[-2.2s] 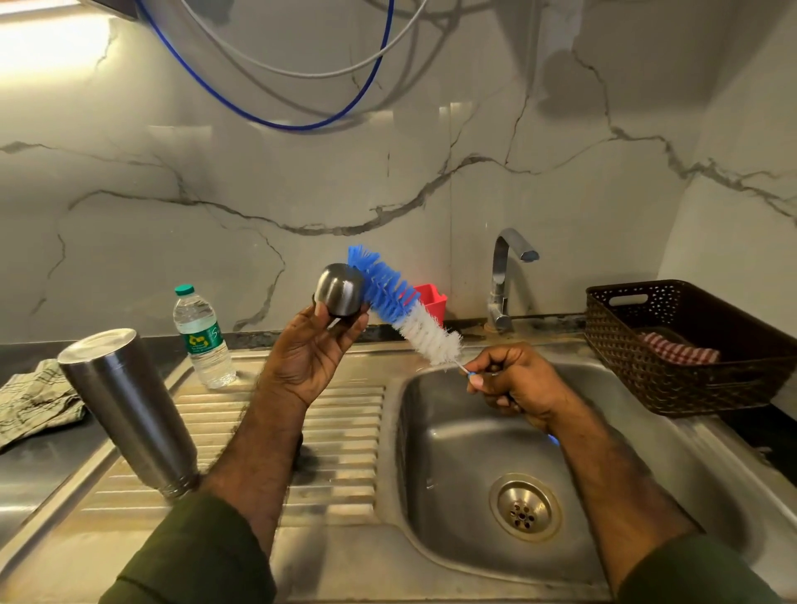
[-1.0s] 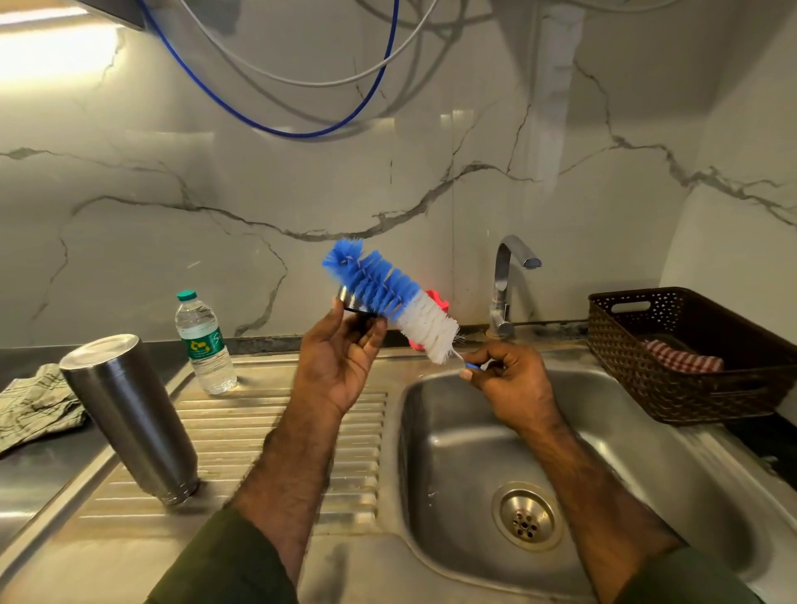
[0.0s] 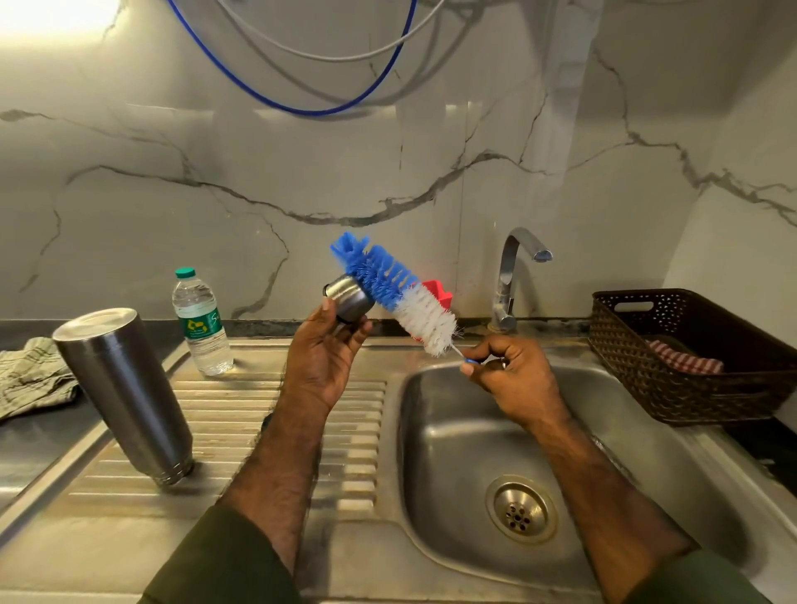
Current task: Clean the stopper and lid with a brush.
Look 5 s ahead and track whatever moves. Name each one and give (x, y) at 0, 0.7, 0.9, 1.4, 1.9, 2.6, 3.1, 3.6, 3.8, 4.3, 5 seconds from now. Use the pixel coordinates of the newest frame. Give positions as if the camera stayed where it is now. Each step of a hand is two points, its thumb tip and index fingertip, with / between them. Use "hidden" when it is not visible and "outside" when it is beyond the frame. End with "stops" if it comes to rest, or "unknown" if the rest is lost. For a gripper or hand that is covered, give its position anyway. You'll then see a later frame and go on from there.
steel thermos lid: (349, 298) (376, 313) (356, 301) (360, 313) (376, 322) (399, 336) (361, 307) (323, 298) (344, 303) (324, 305) (317, 305)
blue and white bottle brush: (406, 299) (406, 293) (412, 300) (411, 309) (416, 313) (418, 307) (415, 309) (402, 336) (401, 332) (385, 326) (379, 319)
left hand: (336, 301)/(353, 300) (364, 313)/(377, 308) (346, 308)/(360, 303) (370, 327)/(364, 305) (381, 334)/(377, 314) (401, 350)/(390, 321) (358, 306)/(366, 298) (324, 300)/(335, 298) (346, 310)/(349, 303) (328, 305)/(333, 304) (319, 303)/(328, 302)
right hand: (463, 367)/(466, 360) (461, 362)/(464, 358) (464, 367)/(467, 362) (468, 374)/(472, 370) (474, 376)/(481, 372) (467, 371)/(472, 369) (466, 371)/(469, 369) (471, 384)/(472, 380) (466, 369)/(461, 373) (470, 350)/(472, 342) (458, 341)/(470, 362)

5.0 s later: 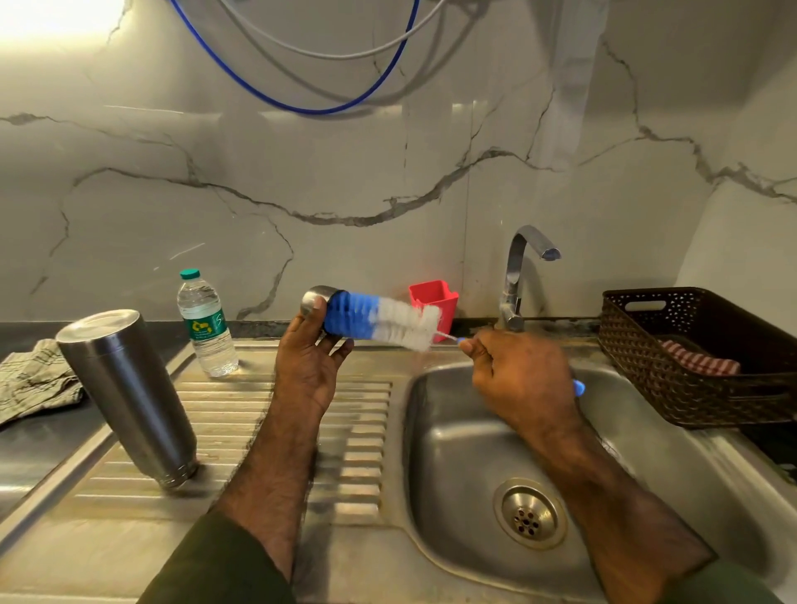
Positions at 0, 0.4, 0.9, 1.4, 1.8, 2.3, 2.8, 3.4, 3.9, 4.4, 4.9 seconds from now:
steel thermos lid: (321, 305) (320, 309) (316, 306) (312, 303) (323, 309) (318, 309) (322, 309) (320, 307) (327, 308) (320, 308) (310, 318)
blue and white bottle brush: (384, 320) (382, 326) (378, 328) (365, 338) (383, 322) (377, 327) (381, 325) (381, 326) (387, 324) (385, 333) (404, 319)
left hand: (323, 304)/(332, 302) (324, 306)/(329, 309) (317, 305)/(324, 305) (312, 304)/(327, 309) (330, 308)/(333, 312) (322, 303)/(331, 312) (329, 309)/(329, 311) (333, 308)/(329, 311) (332, 309)/(335, 311) (324, 305)/(332, 308) (322, 333)/(294, 310)
right hand: (465, 342)/(476, 363) (472, 349)/(479, 340) (452, 359)/(468, 363) (446, 371)/(451, 393) (470, 342)/(481, 361) (467, 346)/(473, 356) (469, 346)/(477, 352) (460, 349)/(469, 363) (467, 348)/(477, 344) (453, 356)/(464, 360) (467, 350)/(473, 381)

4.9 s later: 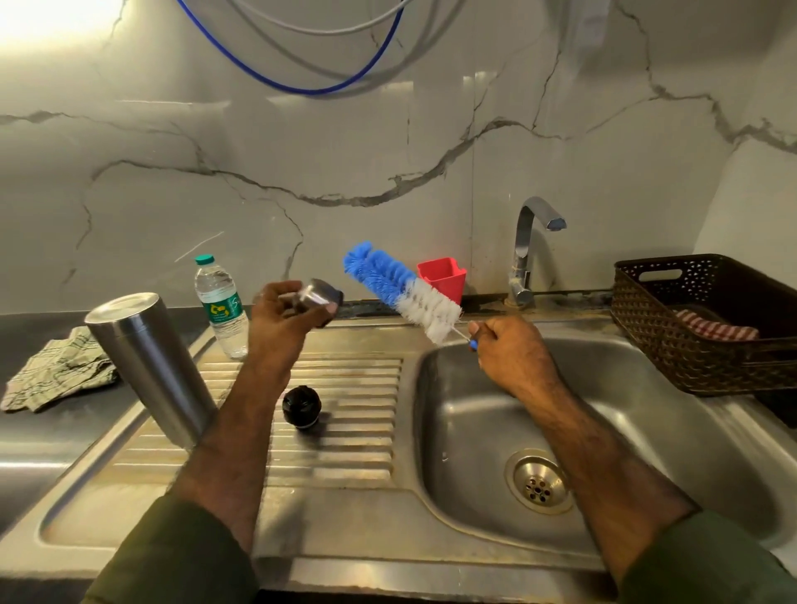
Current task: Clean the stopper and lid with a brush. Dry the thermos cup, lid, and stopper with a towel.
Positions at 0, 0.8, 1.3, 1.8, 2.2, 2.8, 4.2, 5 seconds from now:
steel thermos lid: (320, 298) (374, 374) (368, 378) stops
blue and white bottle brush: (410, 295) (404, 308) (411, 281) (456, 227) (439, 236) (430, 249) (445, 223) (445, 223)
red checkered towel: (716, 328) (716, 328) (716, 328) hidden hidden hidden (713, 322) (739, 274)
left hand: (331, 311)/(304, 290) (377, 395)/(364, 354) (391, 364)/(372, 329) (387, 294)/(389, 294) (397, 301)/(388, 293) (403, 304)/(396, 296) (663, 306)/(634, 275) (627, 303)/(610, 297)
right hand: (472, 323)/(479, 353) (443, 349)/(455, 369) (469, 317)/(473, 327) (491, 224)/(496, 192) (454, 231)/(452, 200) (446, 242)/(430, 212) (718, 312)/(725, 300) (741, 262)/(741, 261)

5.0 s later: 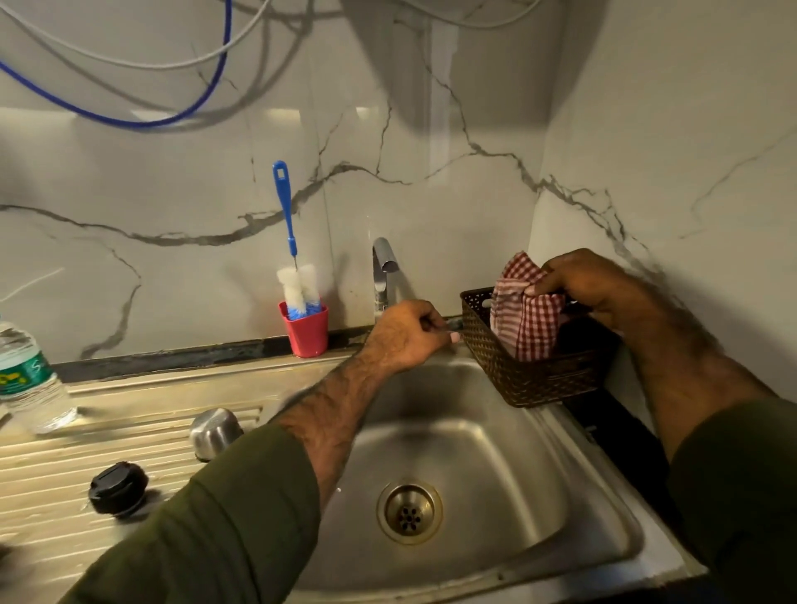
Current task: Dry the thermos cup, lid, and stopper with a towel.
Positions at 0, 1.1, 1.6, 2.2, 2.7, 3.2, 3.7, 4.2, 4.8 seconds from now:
red checkered towel: (526, 308) (121, 397) outside outside (8, 428) (197, 416) (291, 343) (183, 429) (226, 374)
steel thermos body: outside outside outside outside (124, 379) (267, 420) (310, 373) (228, 452) (185, 356)
left hand: (456, 335)/(443, 330) (137, 249)/(138, 262) outside outside (40, 302)/(65, 345) (204, 298)/(203, 352) (205, 302)/(228, 344) (222, 289)/(208, 339) (114, 288)/(117, 317)
right hand: (533, 295)/(534, 294) (207, 392)/(187, 368) (31, 330)/(23, 343) outside (114, 371)/(84, 317) (202, 380)/(224, 366) (235, 382)/(230, 315) (193, 396)/(196, 369) (268, 389)/(273, 314)

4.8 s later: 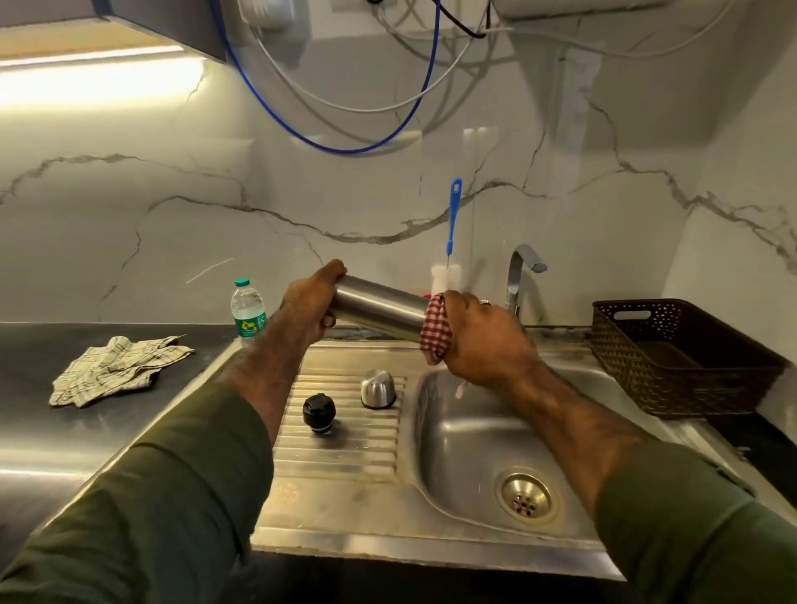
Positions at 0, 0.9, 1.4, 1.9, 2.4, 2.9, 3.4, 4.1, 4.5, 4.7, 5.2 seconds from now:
red checkered towel: (436, 328) (446, 290) (439, 374) (390, 329) (448, 343) (437, 312) (462, 309) (272, 362) (271, 376) (273, 381) (293, 373)
steel thermos body: (401, 314) (465, 284) (430, 352) (382, 323) (388, 320) (378, 316) (380, 311) (204, 345) (201, 387) (200, 392) (209, 386)
left hand: (345, 265)/(339, 287) (400, 307)/(427, 346) (413, 264)/(396, 294) (375, 280)/(367, 299) (326, 277)/(324, 287) (306, 295)/(310, 306) (306, 285)/(306, 299) (182, 248)/(155, 260) (207, 289)/(180, 293) (212, 298)/(182, 305) (236, 301)/(183, 311)
right hand: (440, 353)/(449, 295) (443, 273)/(449, 275) (412, 375)/(416, 338) (389, 364)/(403, 328) (426, 339)/(429, 323) (424, 313)/(432, 300) (449, 304)/(458, 306) (254, 344)/(276, 343) (250, 359)/(276, 351) (253, 365)/(280, 355) (275, 355)/(295, 353)

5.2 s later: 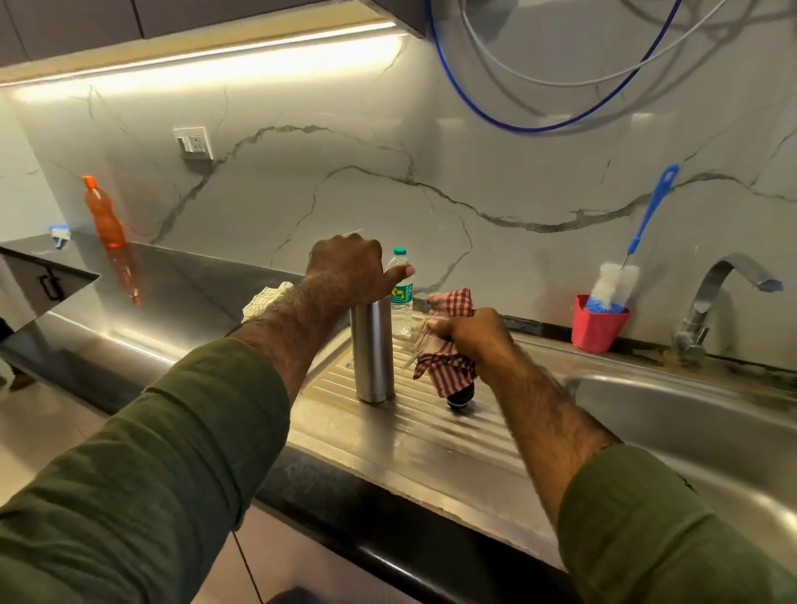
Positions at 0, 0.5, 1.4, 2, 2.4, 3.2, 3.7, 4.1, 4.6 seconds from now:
red checkered towel: (445, 345) (525, 345) (634, 344) (644, 354) (656, 405) (646, 374) (656, 415) (649, 376) (654, 357)
black thermos stopper: (461, 395) (461, 395) (609, 351) (622, 366) (638, 370) (624, 365) (629, 378) (624, 365) (630, 370)
left hand: (412, 266)/(363, 268) (473, 334)/(462, 333) (605, 342)/(609, 339) (626, 358)/(627, 351) (649, 382)/(642, 353) (632, 347)/(626, 352) (641, 389)/(643, 359) (641, 367)/(639, 361) (635, 360)/(636, 365)
right hand: (433, 324)/(447, 326) (517, 320)/(532, 329) (658, 328)/(642, 325) (649, 353)/(649, 330) (671, 347)/(644, 351) (659, 345)/(646, 335) (660, 353)/(631, 363) (659, 345)/(636, 343) (653, 350)/(640, 340)

